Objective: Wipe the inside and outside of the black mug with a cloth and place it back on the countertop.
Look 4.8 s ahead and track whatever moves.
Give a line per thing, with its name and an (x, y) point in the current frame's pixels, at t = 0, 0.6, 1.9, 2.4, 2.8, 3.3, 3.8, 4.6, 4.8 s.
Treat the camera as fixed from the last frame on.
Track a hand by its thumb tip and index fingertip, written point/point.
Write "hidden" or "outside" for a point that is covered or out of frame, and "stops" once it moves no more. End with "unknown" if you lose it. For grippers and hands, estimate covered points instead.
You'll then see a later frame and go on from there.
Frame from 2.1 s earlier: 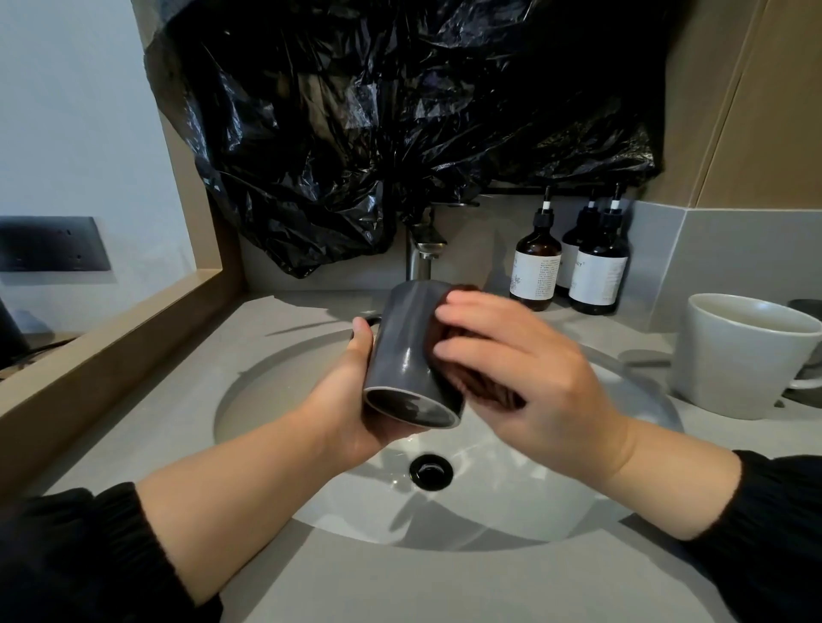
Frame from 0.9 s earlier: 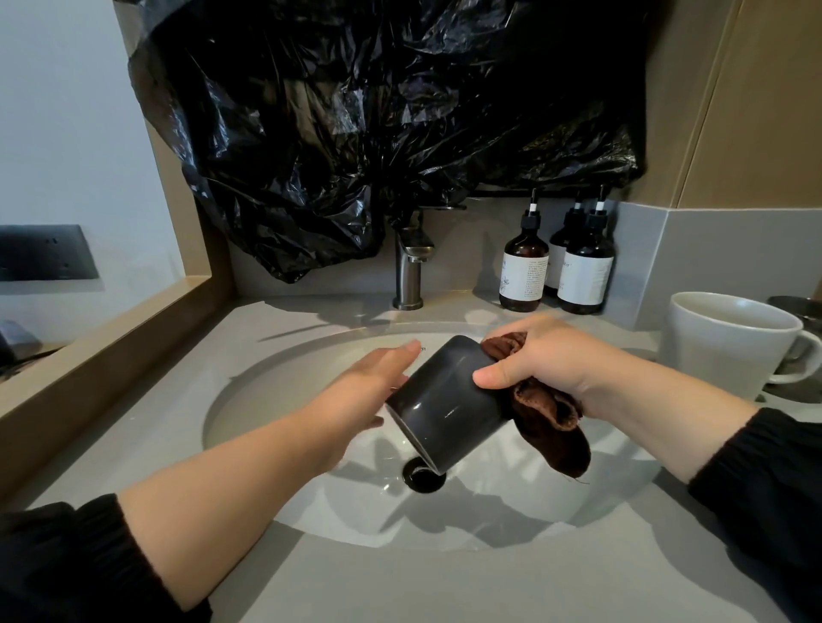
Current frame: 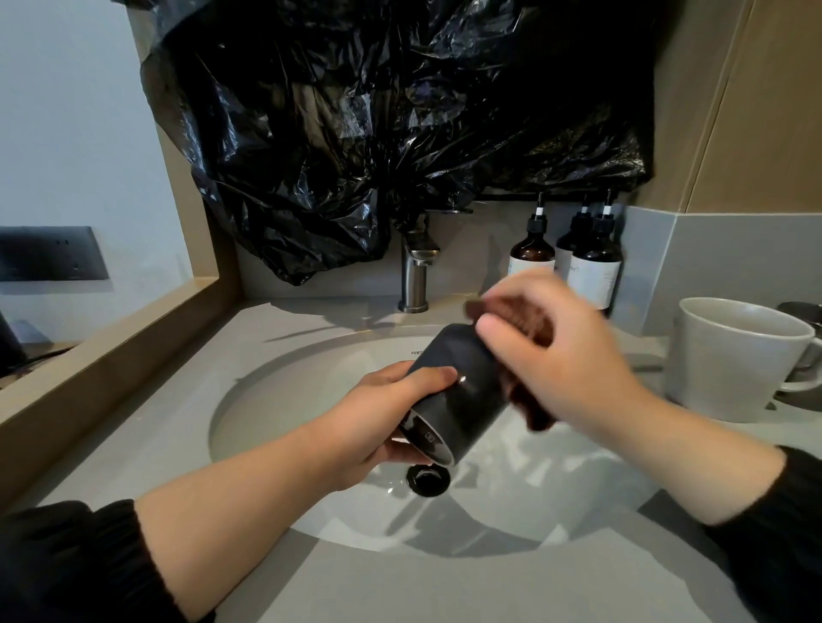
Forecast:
black mug: (455, 390) (425, 355) (438, 372) (423, 349) (428, 359) (449, 392) (445, 409) (415, 371) (415, 365)
brown cloth: (521, 360) (467, 375) (478, 367) (442, 422) (511, 401) (551, 426) (540, 432) (464, 435) (475, 409)
left hand: (453, 376)/(460, 379) (417, 336)/(435, 344) (425, 339)/(440, 354) (389, 319)/(437, 350) (393, 324)/(431, 351) (413, 340)/(442, 381) (461, 390)/(462, 396) (416, 335)/(446, 359) (408, 327)/(438, 352)
right hand: (478, 315)/(474, 308) (481, 356)/(441, 337) (483, 334)/(463, 318) (446, 380)/(416, 374) (486, 346)/(461, 340) (487, 382)/(471, 375) (475, 395)/(476, 390) (446, 384)/(419, 373) (463, 356)/(441, 334)

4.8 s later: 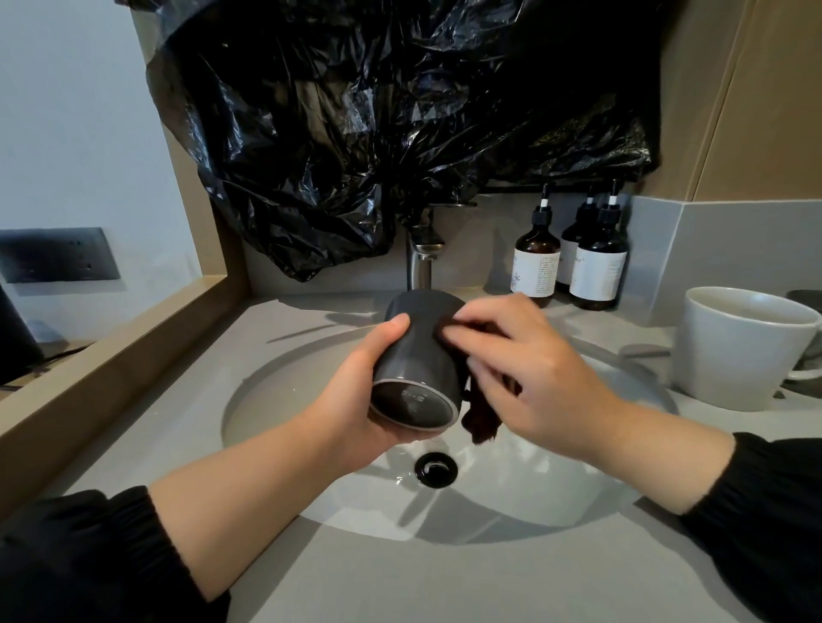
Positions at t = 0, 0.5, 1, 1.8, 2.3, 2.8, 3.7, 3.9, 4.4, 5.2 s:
black mug: (421, 358) (430, 350) (455, 398) (432, 380) (424, 380) (418, 370) (420, 364) (405, 357) (417, 356) (413, 361)
brown cloth: (480, 401) (536, 355) (567, 417) (511, 368) (486, 407) (480, 407) (506, 370) (486, 420) (522, 355) (505, 393)
left hand: (413, 320)/(444, 345) (410, 314)/(444, 335) (451, 345)/(477, 396) (440, 347)/(452, 363) (438, 345)/(445, 369) (424, 333)/(430, 353) (416, 326)/(430, 342) (399, 316)/(422, 339) (417, 318)/(423, 333) (418, 321)/(407, 332)
right hand: (468, 349)/(446, 327) (515, 304)/(496, 288) (492, 368)/(526, 378) (478, 353)/(466, 336) (487, 408)/(467, 421) (486, 398)/(462, 409) (487, 324)/(474, 321) (457, 386)/(446, 386) (496, 312)/(483, 302) (464, 344)/(479, 330)

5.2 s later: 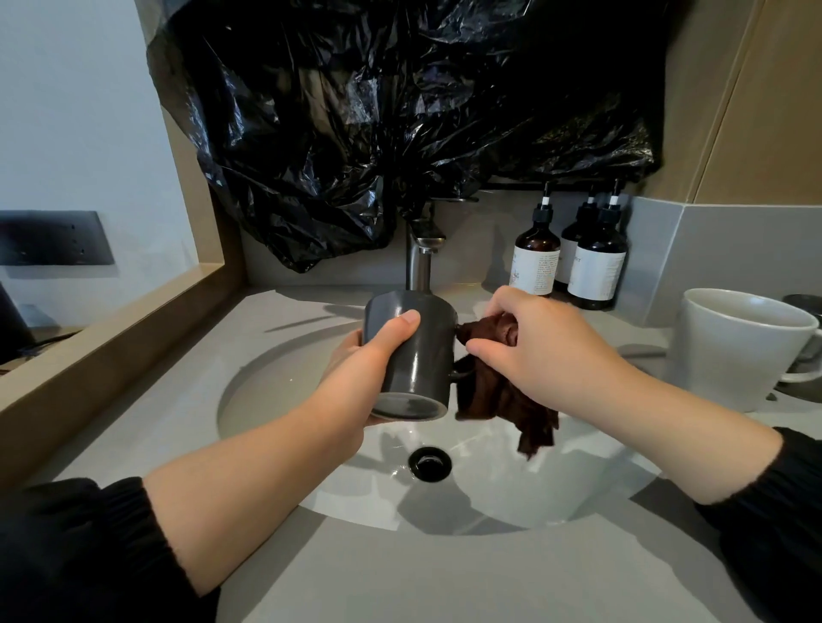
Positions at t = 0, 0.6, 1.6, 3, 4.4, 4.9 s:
black mug: (412, 355) (413, 352) (411, 350) (443, 337) (454, 391) (446, 393)
brown cloth: (503, 388) (491, 390) (532, 359) (481, 403) (527, 401) (522, 410)
left hand: (418, 313)/(407, 325) (421, 310)/(406, 318) (414, 318)/(415, 323) (432, 348)/(442, 381) (427, 382)/(415, 413) (425, 376)/(413, 408)
right hand: (463, 338)/(479, 325) (449, 358)/(448, 358) (521, 310)/(513, 306) (457, 337)/(462, 349) (487, 359)/(483, 361) (474, 392)/(475, 390)

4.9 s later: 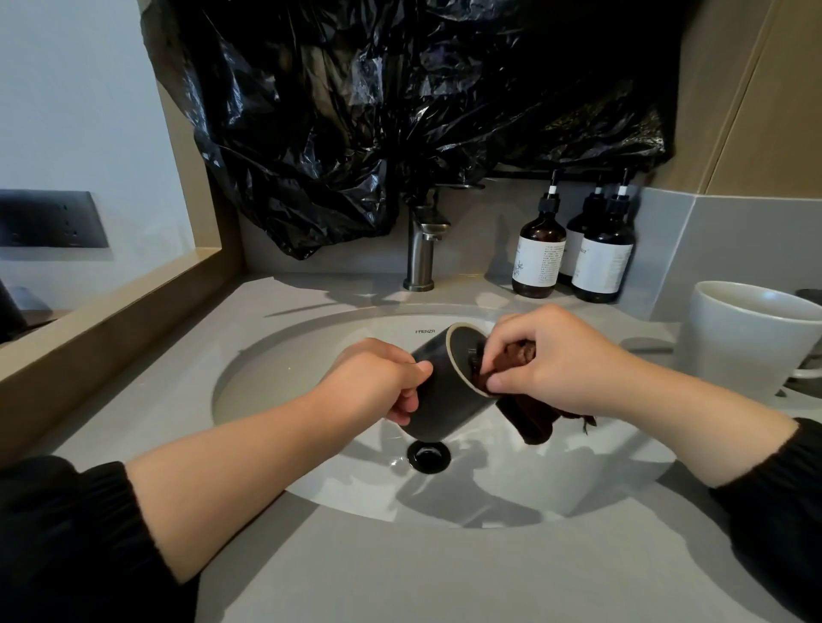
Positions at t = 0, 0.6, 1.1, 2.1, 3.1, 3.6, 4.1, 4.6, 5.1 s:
black mug: (448, 383) (440, 380) (448, 382) (471, 397) (436, 366) (450, 368) (455, 377) (441, 379) (446, 378)
brown cloth: (527, 401) (502, 389) (497, 355) (550, 433) (523, 395) (481, 376) (480, 395) (498, 412) (475, 430)
left hand: (426, 365)/(415, 397) (415, 356)/(404, 387) (420, 357)/(411, 392) (412, 396)/(438, 394) (411, 351)/(414, 388) (424, 362)/(424, 402) (433, 364)/(426, 401) (418, 360)/(414, 397) (420, 358)/(414, 394)
right hand: (478, 382)/(479, 380) (466, 352)/(468, 355) (467, 368)/(465, 365) (491, 381)/(499, 375) (496, 321)/(501, 316) (452, 385)/(454, 354) (474, 389)/(477, 406) (460, 348)/(453, 378) (467, 421)/(427, 389)

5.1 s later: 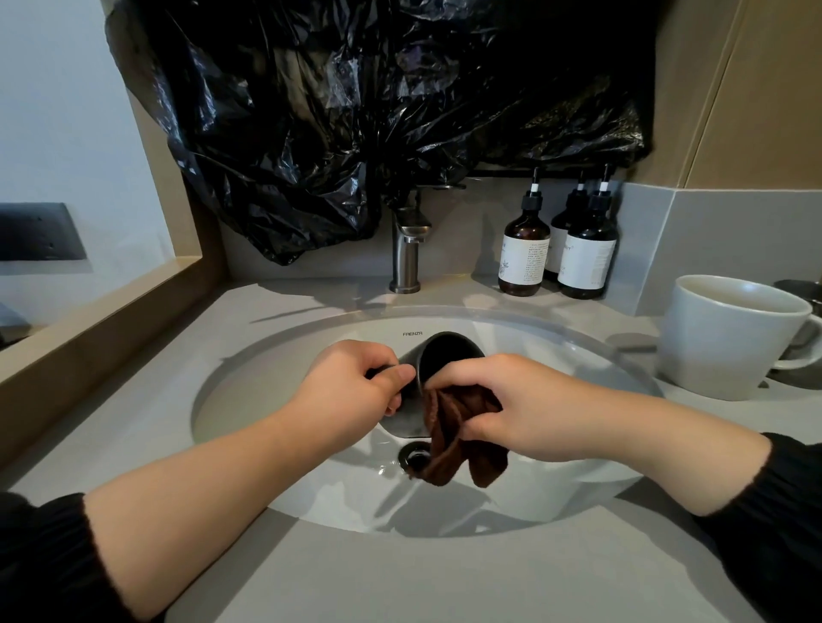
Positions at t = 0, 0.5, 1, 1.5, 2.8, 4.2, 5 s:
black mug: (430, 383) (441, 391) (436, 377) (431, 369) (454, 394) (442, 372) (445, 360)
brown cloth: (460, 434) (476, 436) (460, 425) (460, 416) (510, 359) (484, 426) (460, 362)
left hand: (404, 363)/(398, 400) (417, 372)/(406, 405) (408, 362)/(403, 398) (402, 352)/(399, 390) (428, 382)/(422, 416) (416, 362)/(411, 398) (410, 359)/(416, 399)
right hand: (452, 426)/(411, 395) (478, 411)/(448, 426) (450, 452)/(423, 397) (433, 430)/(428, 390) (491, 403)/(456, 405) (445, 383)/(478, 386) (447, 342)/(456, 361)

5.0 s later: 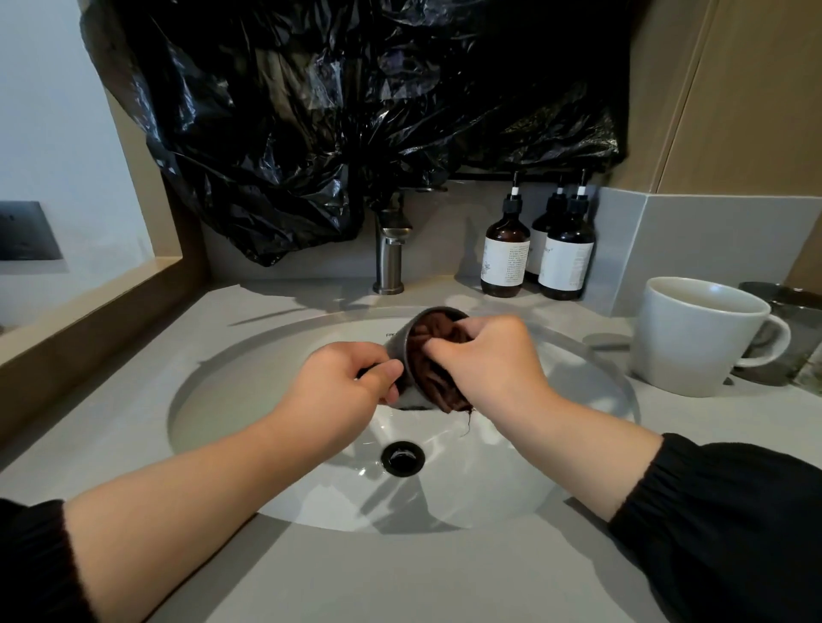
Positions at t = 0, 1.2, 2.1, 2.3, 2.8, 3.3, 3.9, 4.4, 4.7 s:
black mug: (424, 360) (424, 376) (423, 381) (424, 373) (422, 371) (465, 370) outside outside outside
brown cloth: (439, 362) (459, 409) (451, 406) (445, 391) (465, 382) (529, 313) outside outside outside
left hand: (390, 359)/(395, 398) (401, 367)/(393, 398) (394, 368)/(389, 405) (394, 362)/(383, 398) (393, 359)/(387, 396) (416, 349)/(423, 400) (783, 374)/outside outside outside
right hand: (427, 343)/(436, 361) (427, 385)/(436, 390) (447, 388)/(431, 392) (461, 370)/(450, 382) (512, 361)/(464, 373) (586, 352)/(549, 322) outside outside outside

